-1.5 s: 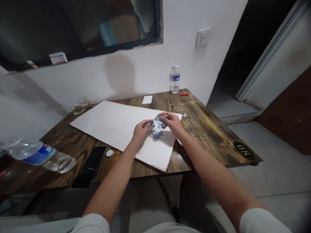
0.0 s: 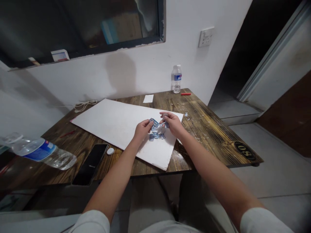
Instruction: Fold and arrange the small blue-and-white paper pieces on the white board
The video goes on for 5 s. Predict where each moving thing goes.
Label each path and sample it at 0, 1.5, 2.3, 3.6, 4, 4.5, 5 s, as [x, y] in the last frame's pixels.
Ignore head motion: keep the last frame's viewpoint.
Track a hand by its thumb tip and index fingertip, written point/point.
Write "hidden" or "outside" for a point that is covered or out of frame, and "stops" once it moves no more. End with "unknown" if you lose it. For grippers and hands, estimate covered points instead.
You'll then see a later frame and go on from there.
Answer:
left hand: [154, 122]/[154, 125] [157, 136]/[158, 130] [156, 125]/[152, 116] [153, 137]/[157, 127] [155, 133]/[156, 126] [151, 123]/[147, 119] [149, 118]/[148, 118]
right hand: [162, 117]/[160, 114] [160, 134]/[157, 129] [158, 121]/[159, 113] [158, 137]/[155, 129] [158, 129]/[158, 130] [157, 120]/[159, 119] [159, 117]/[156, 119]

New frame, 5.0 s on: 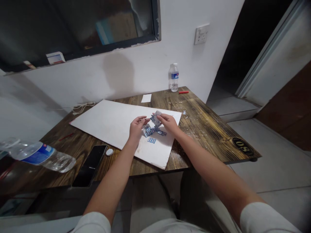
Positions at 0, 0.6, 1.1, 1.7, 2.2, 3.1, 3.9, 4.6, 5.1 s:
left hand: [147, 118]/[146, 117] [147, 120]/[146, 117] [153, 132]/[155, 123] [156, 136]/[158, 129] [152, 128]/[154, 122] [144, 123]/[145, 119] [159, 140]/[155, 125] [151, 129]/[152, 125] [149, 127]/[150, 126]
right hand: [156, 116]/[154, 119] [155, 120]/[151, 117] [155, 120]/[153, 115] [158, 134]/[155, 129] [156, 126]/[153, 122] [156, 116]/[157, 118] [158, 129]/[156, 123] [159, 125]/[157, 124] [157, 126]/[158, 124]

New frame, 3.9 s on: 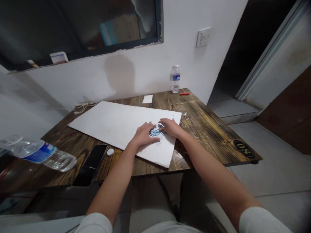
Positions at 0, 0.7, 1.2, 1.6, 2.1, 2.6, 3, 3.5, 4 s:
left hand: [160, 140]/[157, 126] [152, 130]/[153, 125] [150, 127]/[152, 126] [149, 127]/[150, 124] [152, 129]/[152, 128] [152, 127]/[151, 125] [153, 128]/[153, 129] [156, 134]/[156, 126] [155, 130]/[155, 127]
right hand: [160, 129]/[157, 124] [160, 126]/[159, 124] [159, 126]/[159, 125] [162, 125]/[161, 122] [159, 128]/[160, 125] [158, 124]/[158, 126] [156, 128]/[156, 128] [163, 122]/[161, 121] [165, 121]/[165, 122]

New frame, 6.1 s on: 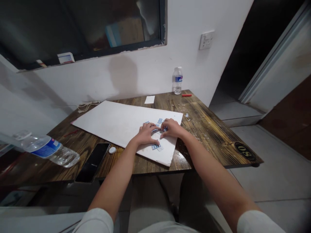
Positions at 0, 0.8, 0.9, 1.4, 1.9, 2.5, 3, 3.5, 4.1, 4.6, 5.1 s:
small blue-and-white paper piece: hidden hidden hidden hidden hidden [148, 123] [147, 123] [145, 123] [141, 122] [140, 122] [138, 121]
left hand: [159, 144]/[160, 130] [158, 146]/[159, 129] [158, 146]/[160, 130] [158, 143]/[159, 126] [160, 143]/[161, 126] [149, 127]/[151, 127] [150, 128]/[150, 124] [144, 126]/[147, 126] [147, 129]/[144, 125] [142, 128]/[143, 125] [137, 129]/[141, 124]
right hand: [160, 137]/[162, 131] [162, 151]/[158, 134] [162, 151]/[158, 134] [164, 150]/[158, 133] [161, 148]/[158, 132] [158, 133]/[159, 127] [157, 131]/[158, 125] [157, 129]/[156, 127] [154, 133]/[155, 134] [153, 136]/[152, 131] [153, 138]/[151, 132]

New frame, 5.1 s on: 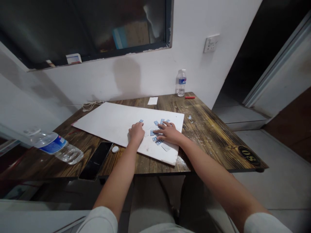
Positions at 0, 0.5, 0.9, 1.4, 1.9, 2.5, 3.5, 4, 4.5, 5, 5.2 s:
small stack of blue-and-white paper pieces: hidden [157, 123] [157, 123] [157, 123] [157, 123] [157, 123] [156, 122] [161, 127] stops
left hand: [140, 129]/[144, 124] [144, 126]/[147, 121] [149, 123]/[153, 121] [150, 123]/[153, 122] [150, 123]/[153, 122] [154, 124]/[156, 123] [156, 125]/[156, 126] [159, 127]/[160, 130] [160, 128]/[161, 130] stops
right hand: [156, 138]/[154, 132] [168, 119]/[165, 115] [171, 120]/[171, 118] [175, 125]/[177, 121] [170, 124]/[172, 123] [166, 121]/[166, 122] [169, 127]/[168, 126] [161, 125]/[165, 125] [160, 126]/[162, 123] stops

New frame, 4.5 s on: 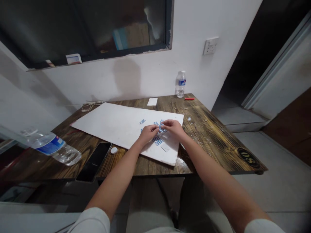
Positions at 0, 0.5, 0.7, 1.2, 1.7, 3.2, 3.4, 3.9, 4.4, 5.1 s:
small stack of blue-and-white paper pieces: [161, 128] [160, 128] [160, 127] [158, 124] [156, 122] [159, 124] [157, 123] [155, 121] stops
left hand: [160, 129]/[161, 131] [160, 128]/[160, 131] [161, 129]/[160, 130] [159, 127]/[157, 128] [155, 125]/[155, 127] [160, 128]/[158, 129] [156, 126]/[156, 127] [154, 124]/[154, 125] stops
right hand: [159, 127]/[161, 124] [160, 126]/[161, 124] [160, 126]/[162, 124] [163, 124]/[162, 122] [165, 129]/[163, 127] [160, 124]/[163, 125] [158, 128]/[161, 128] [157, 142]/[156, 137] stops

